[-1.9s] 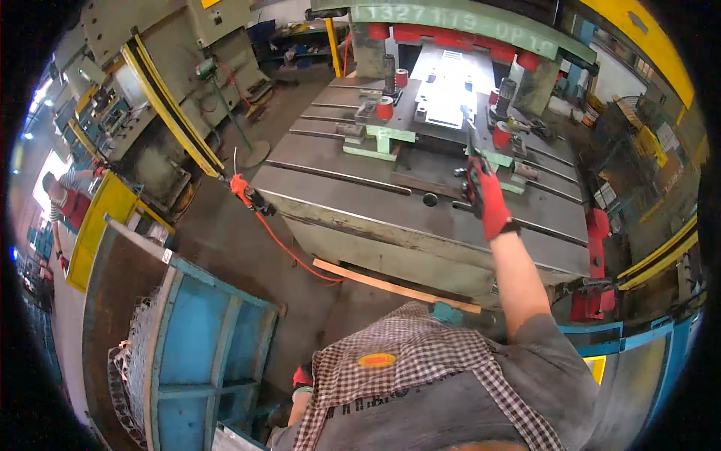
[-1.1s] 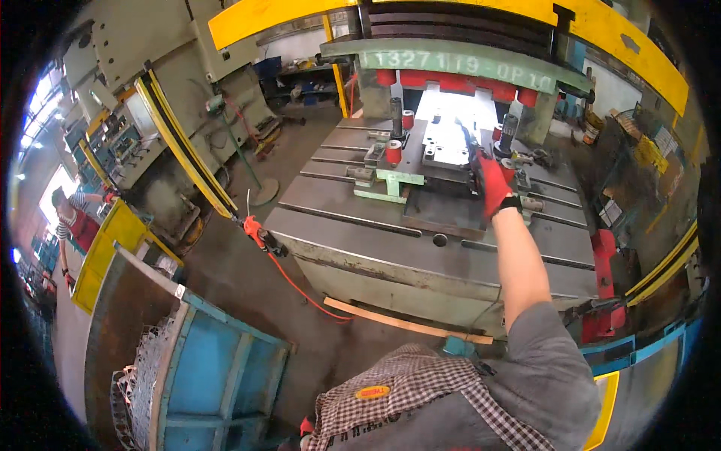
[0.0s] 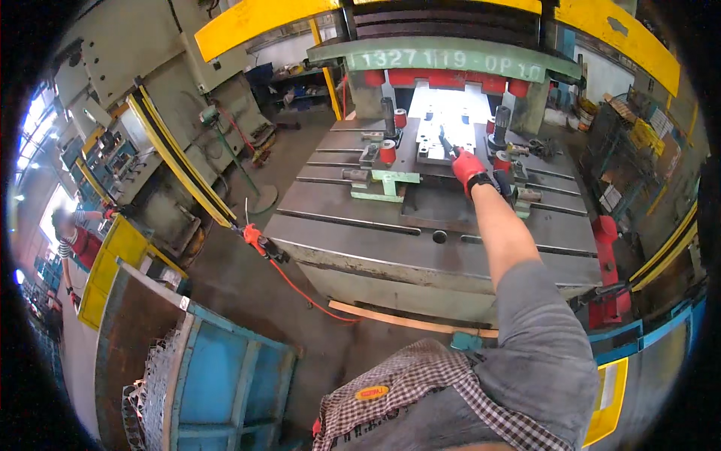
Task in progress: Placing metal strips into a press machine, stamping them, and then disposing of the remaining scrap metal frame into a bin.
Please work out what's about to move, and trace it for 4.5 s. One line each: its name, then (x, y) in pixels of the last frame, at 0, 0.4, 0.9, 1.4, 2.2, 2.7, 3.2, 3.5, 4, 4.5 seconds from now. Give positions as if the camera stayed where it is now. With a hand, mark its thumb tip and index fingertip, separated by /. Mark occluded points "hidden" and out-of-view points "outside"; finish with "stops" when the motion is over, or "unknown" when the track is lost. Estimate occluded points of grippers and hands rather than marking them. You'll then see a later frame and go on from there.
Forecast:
metal tongs: (447, 145) (397, 199) (368, 316) (370, 328) (464, 142) (479, 224) hidden hidden hidden hidden
punched metal strip: (444, 133) (444, 133) (444, 133) (445, 133) (446, 132) (424, 195) (394, 200) (353, 276) (326, 379) (272, 417)
left hand: (332, 390)/(332, 391) (330, 398)/(330, 398) (335, 396)/(335, 396) (334, 400)/(334, 400) (333, 394)/(335, 392) (389, 234)/(396, 223) (355, 224)/(362, 214) (280, 383)/(285, 354) outside outside
right hand: (454, 155)/(456, 149) (427, 229)/(422, 215) (404, 332)/(398, 319) (405, 344)/(398, 331) (474, 143)/(470, 150) (489, 230)/(480, 220) (561, 139)/(567, 124) (495, 173)/(488, 155) (420, 186)/(392, 182) (347, 222)/(329, 220)

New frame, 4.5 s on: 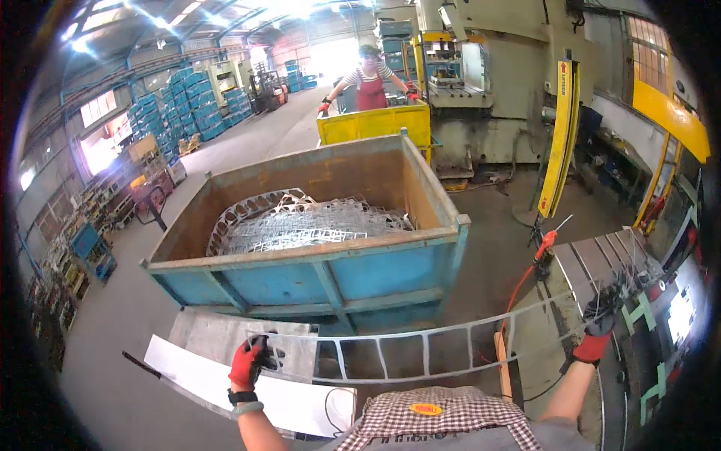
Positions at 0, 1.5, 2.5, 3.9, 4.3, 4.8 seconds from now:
punched metal strip: (439, 352) (325, 224) stops
left hand: (258, 341)/(271, 336) (313, 268)/(304, 284) (315, 268)/(307, 282) (323, 272)/(308, 277) (320, 272)/(309, 277) (328, 275)/(320, 276)
right hand: (614, 304)/(611, 291) (344, 225)/(341, 229) (459, 221)/(465, 211) stops

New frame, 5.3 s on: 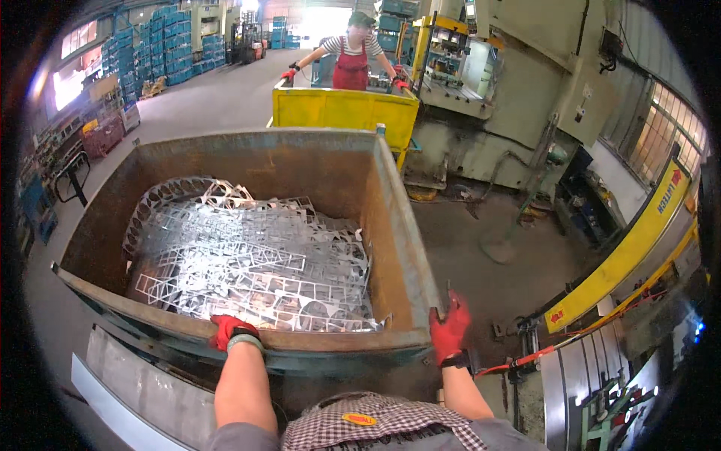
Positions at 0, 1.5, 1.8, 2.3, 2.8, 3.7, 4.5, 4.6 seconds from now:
left hand: (245, 335)/(232, 331) (240, 341)/(232, 336) (245, 342)/(232, 336) (243, 338)/(238, 333) (244, 345)/(230, 335) (226, 314)/(216, 327) (219, 314)/(216, 335) (250, 325)/(229, 317)
right hand: (432, 311)/(452, 290) (465, 265)/(477, 233) (476, 255)/(491, 224) (492, 244)/(488, 226) (470, 236)/(471, 218) (450, 286)/(453, 279) (437, 301)/(443, 294) (438, 302)/(442, 296)

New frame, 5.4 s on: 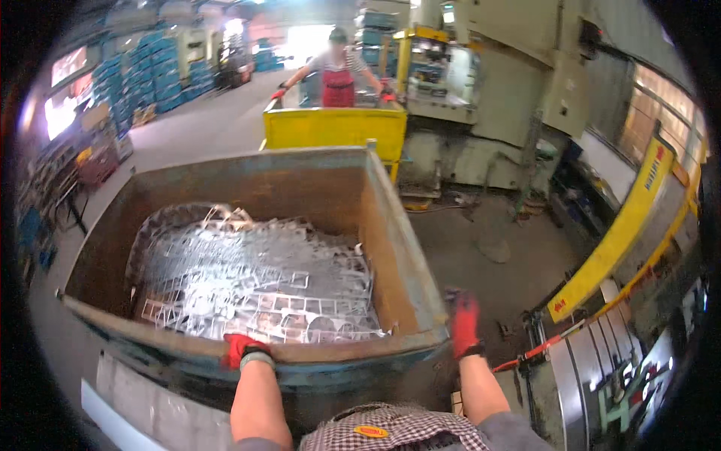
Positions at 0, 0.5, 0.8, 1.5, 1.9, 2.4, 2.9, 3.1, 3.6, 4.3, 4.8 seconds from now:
left hand: (258, 352)/(249, 344) (252, 363)/(246, 351) (259, 350)/(241, 342) (232, 330)/(229, 356) (233, 330)/(227, 353) (248, 334)/(231, 344) (241, 341)/(225, 352) (245, 338)/(227, 348) (239, 339)/(226, 351) (238, 343)/(225, 354) (241, 345)/(228, 346)
right hand: (459, 293)/(459, 289) (486, 276)/(484, 263) (472, 263)/(477, 251) (435, 301)/(438, 291) (433, 305)/(435, 296) stops

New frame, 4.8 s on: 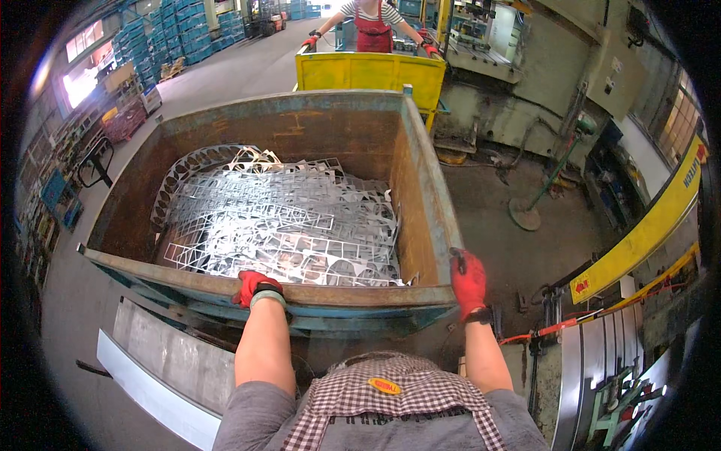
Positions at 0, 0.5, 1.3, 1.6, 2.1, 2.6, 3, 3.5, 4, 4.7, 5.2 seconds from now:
left hand: (260, 285)/(247, 287) (266, 289)/(258, 286) (250, 290)/(242, 291) (253, 283)/(236, 294) (267, 290)/(246, 287) (270, 291)/(251, 283) (269, 292)/(253, 284) (269, 292)/(255, 285) (270, 292)/(258, 287) (258, 300)/(247, 288) (265, 301)/(258, 289)

